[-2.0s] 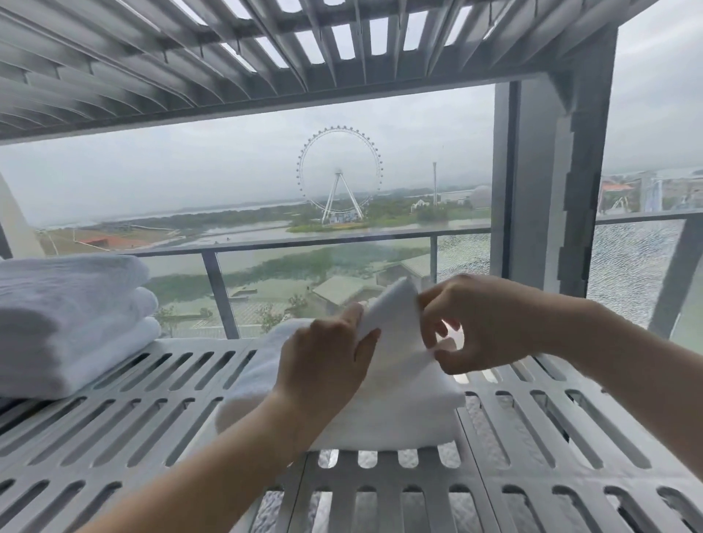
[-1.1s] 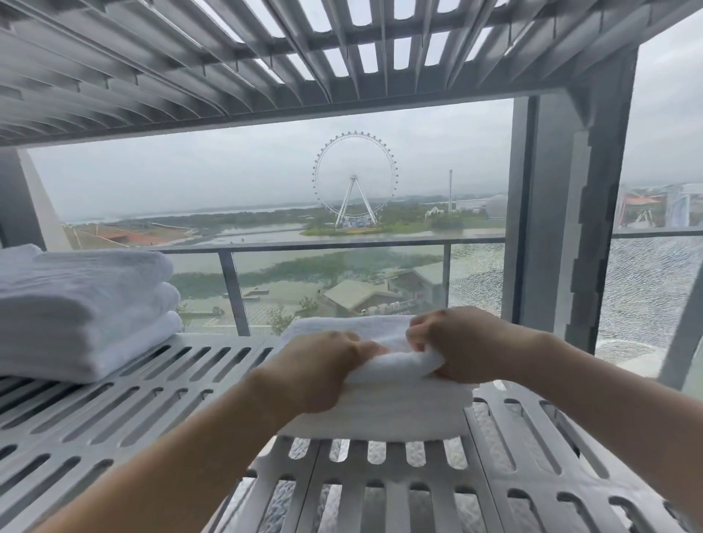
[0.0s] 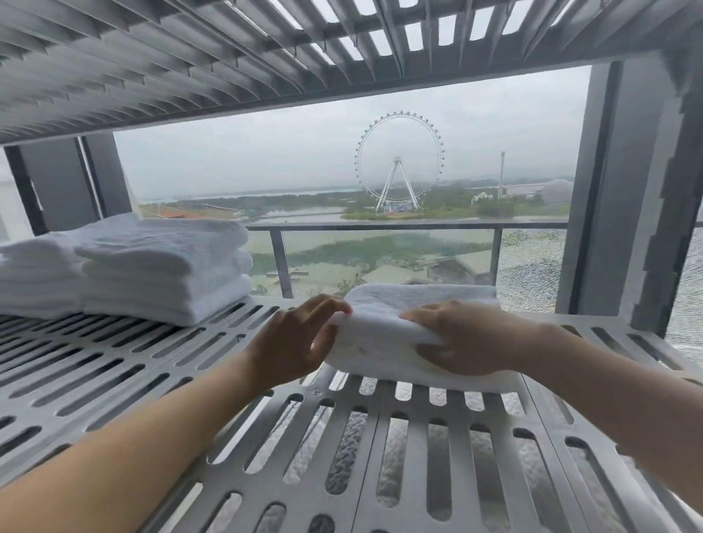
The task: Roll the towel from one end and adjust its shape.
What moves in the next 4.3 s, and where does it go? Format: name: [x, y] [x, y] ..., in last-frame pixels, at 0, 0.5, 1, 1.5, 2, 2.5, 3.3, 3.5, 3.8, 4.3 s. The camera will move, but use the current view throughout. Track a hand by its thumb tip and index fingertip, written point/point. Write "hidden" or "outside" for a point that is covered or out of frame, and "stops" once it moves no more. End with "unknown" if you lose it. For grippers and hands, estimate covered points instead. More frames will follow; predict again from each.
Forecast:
white folded towel: [417, 335] [418, 333] [407, 340] [401, 341] [401, 339] [421, 340] [432, 337] [427, 331] [423, 342] [423, 337]
left hand: [337, 323]/[351, 309] [352, 331]/[349, 282] [330, 345]/[367, 302] [343, 334]/[377, 302] [444, 366]/[458, 322] [457, 279]/[437, 285] [422, 285]/[414, 257] [401, 274]/[395, 251] [433, 303]/[430, 273] [346, 327]/[383, 265]
right hand: [415, 346]/[400, 329] [418, 345]/[386, 306] [452, 327]/[434, 323] [451, 349]/[431, 330] [507, 390]/[517, 336] [512, 343]/[509, 336] [513, 338]/[526, 305] [493, 328]/[517, 280] [449, 312]/[459, 260] [453, 264]/[483, 253]

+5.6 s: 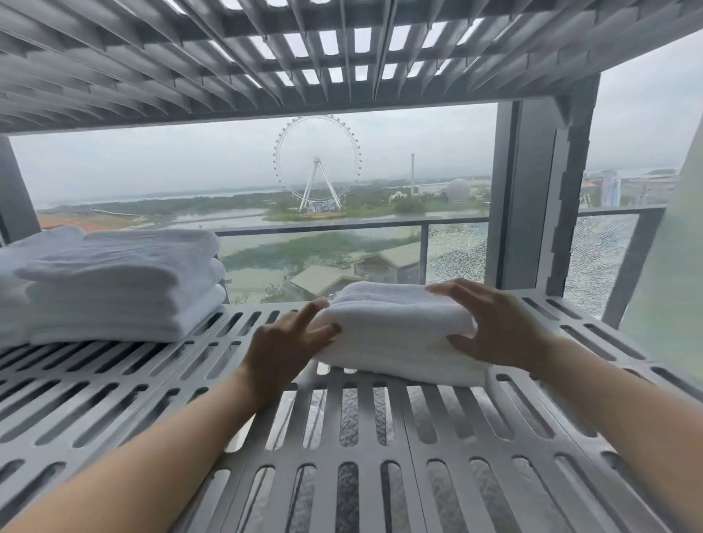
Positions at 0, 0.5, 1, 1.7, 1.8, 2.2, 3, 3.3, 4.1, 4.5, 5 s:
white folded towel: [398, 332] [396, 333] [382, 337] [386, 337] [384, 335] [390, 336] [392, 339] [390, 342] [385, 345] [477, 364] [478, 354]
left hand: [320, 342]/[328, 335] [319, 334]/[327, 320] [311, 350]/[314, 337] [327, 339]/[327, 321] [325, 302]/[325, 289] [342, 285]/[349, 285] [360, 288]/[373, 293] [368, 314]/[382, 305] [343, 304]/[358, 302] [411, 356]/[415, 356] [410, 368]/[431, 320]
right hand: [451, 338]/[428, 291] [467, 326]/[454, 325] [427, 342]/[401, 318] [392, 287]/[396, 302] [392, 291]/[395, 297] [396, 287]/[408, 297] [393, 284]/[388, 291] [406, 353]/[383, 315] [436, 364]/[407, 342] [492, 309]/[473, 326] [471, 313]/[463, 314]

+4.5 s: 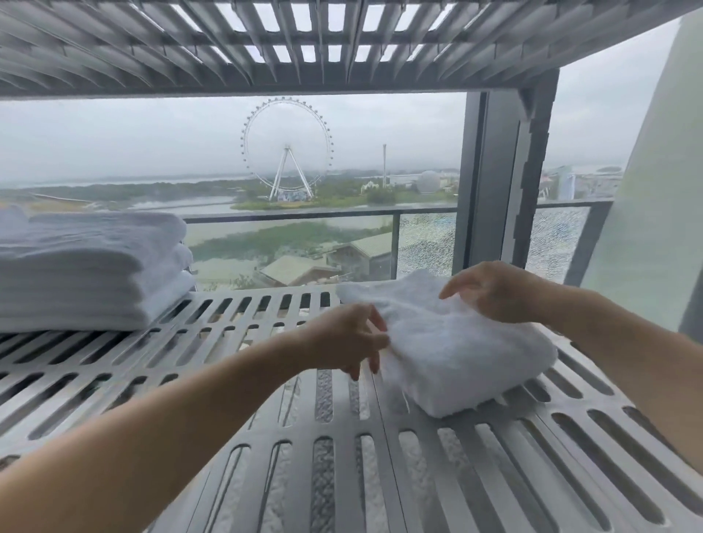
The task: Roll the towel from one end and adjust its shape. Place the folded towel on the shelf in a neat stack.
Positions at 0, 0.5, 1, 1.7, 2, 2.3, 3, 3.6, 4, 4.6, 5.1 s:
white folded towel: [445, 341] [446, 332] [445, 320] [441, 326] [438, 327] [447, 324] [441, 321] [257, 485] outside outside outside
left hand: [383, 336]/[387, 336] [382, 348]/[402, 302] [417, 353]/[436, 306] [434, 283]/[430, 286] [433, 285]/[426, 294] [449, 293]/[451, 283] [423, 332]/[424, 308] outside/[195, 471] outside outside outside
right hand: [459, 289]/[442, 306] [440, 294]/[433, 296] [471, 346]/[432, 305] [437, 295]/[430, 279] [441, 298]/[429, 284] [463, 288]/[457, 278] [467, 364]/[461, 324] [321, 524]/[292, 462] outside outside outside

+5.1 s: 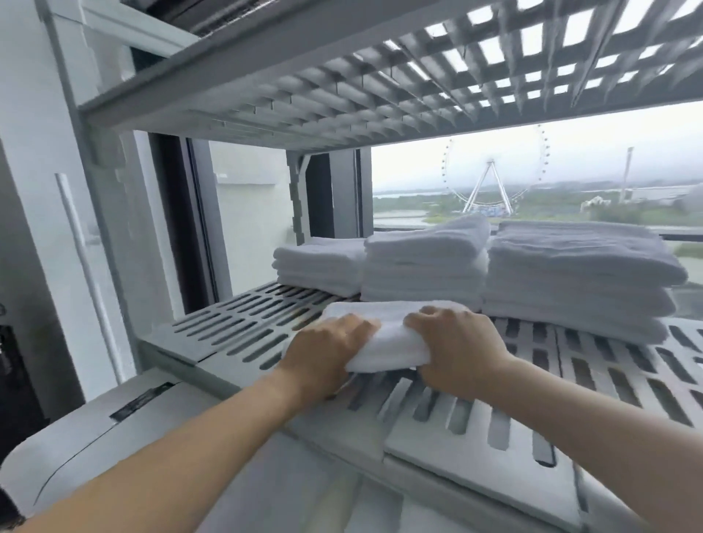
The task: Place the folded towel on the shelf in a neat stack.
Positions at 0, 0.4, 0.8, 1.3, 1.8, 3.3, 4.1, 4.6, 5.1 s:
white folded towel: [387, 334] [338, 297] [299, 240] [276, 205] [303, 191] [321, 235] [316, 240] [321, 239] [314, 237]
left hand: [358, 357]/[375, 320] [313, 291]/[329, 269] [270, 242]/[280, 212] [244, 204]/[257, 179] [275, 193]/[285, 176] [272, 229]/[290, 218] [289, 232]/[292, 245] [293, 231]/[293, 237] [295, 274]/[296, 266]
right hand: [423, 353]/[411, 331] [360, 303]/[359, 291] [323, 240]/[320, 230] [302, 200]/[298, 189] [324, 196]/[318, 181] [333, 220]/[340, 225] [332, 271]/[328, 229] [341, 258]/[331, 227] [327, 280]/[322, 227]

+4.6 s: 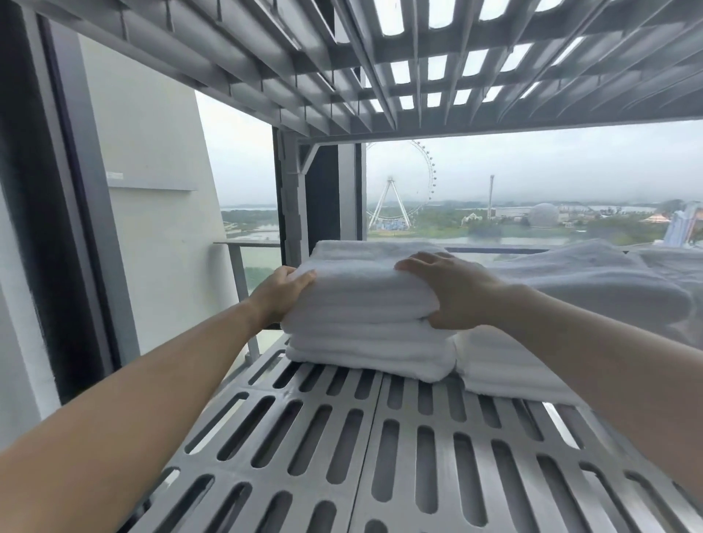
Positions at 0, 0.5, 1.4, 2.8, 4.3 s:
left hand: [316, 268]/[306, 277] [325, 345]/[314, 326] [310, 342]/[285, 343] [311, 328]/[285, 312] [323, 360]/[345, 279]
right hand: [423, 315]/[394, 262] [401, 357]/[380, 262] [386, 334]/[365, 265] [388, 329]/[371, 268] [412, 376]/[390, 279]

